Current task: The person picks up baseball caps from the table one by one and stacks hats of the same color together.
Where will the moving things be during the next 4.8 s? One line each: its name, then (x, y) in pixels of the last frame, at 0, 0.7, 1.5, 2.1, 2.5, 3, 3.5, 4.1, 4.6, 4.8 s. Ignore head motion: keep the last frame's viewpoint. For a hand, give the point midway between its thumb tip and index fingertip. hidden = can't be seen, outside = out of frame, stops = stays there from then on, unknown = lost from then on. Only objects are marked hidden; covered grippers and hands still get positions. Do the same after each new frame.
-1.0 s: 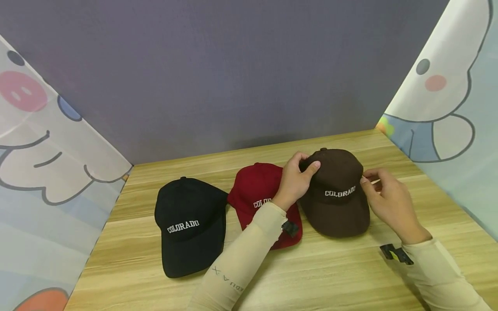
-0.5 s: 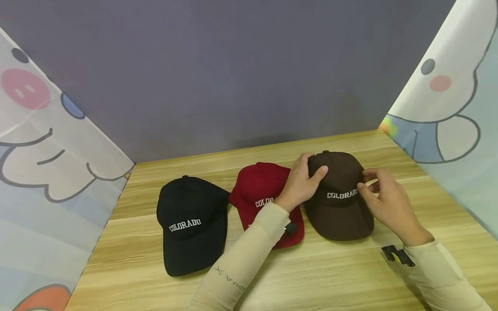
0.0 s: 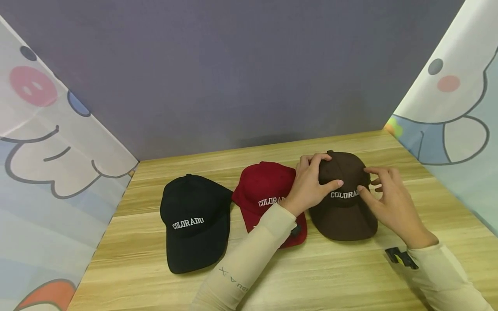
left hand: (340, 170) (341, 174) (349, 178) unknown
right hand: (368, 181) (357, 182) (355, 184) stops

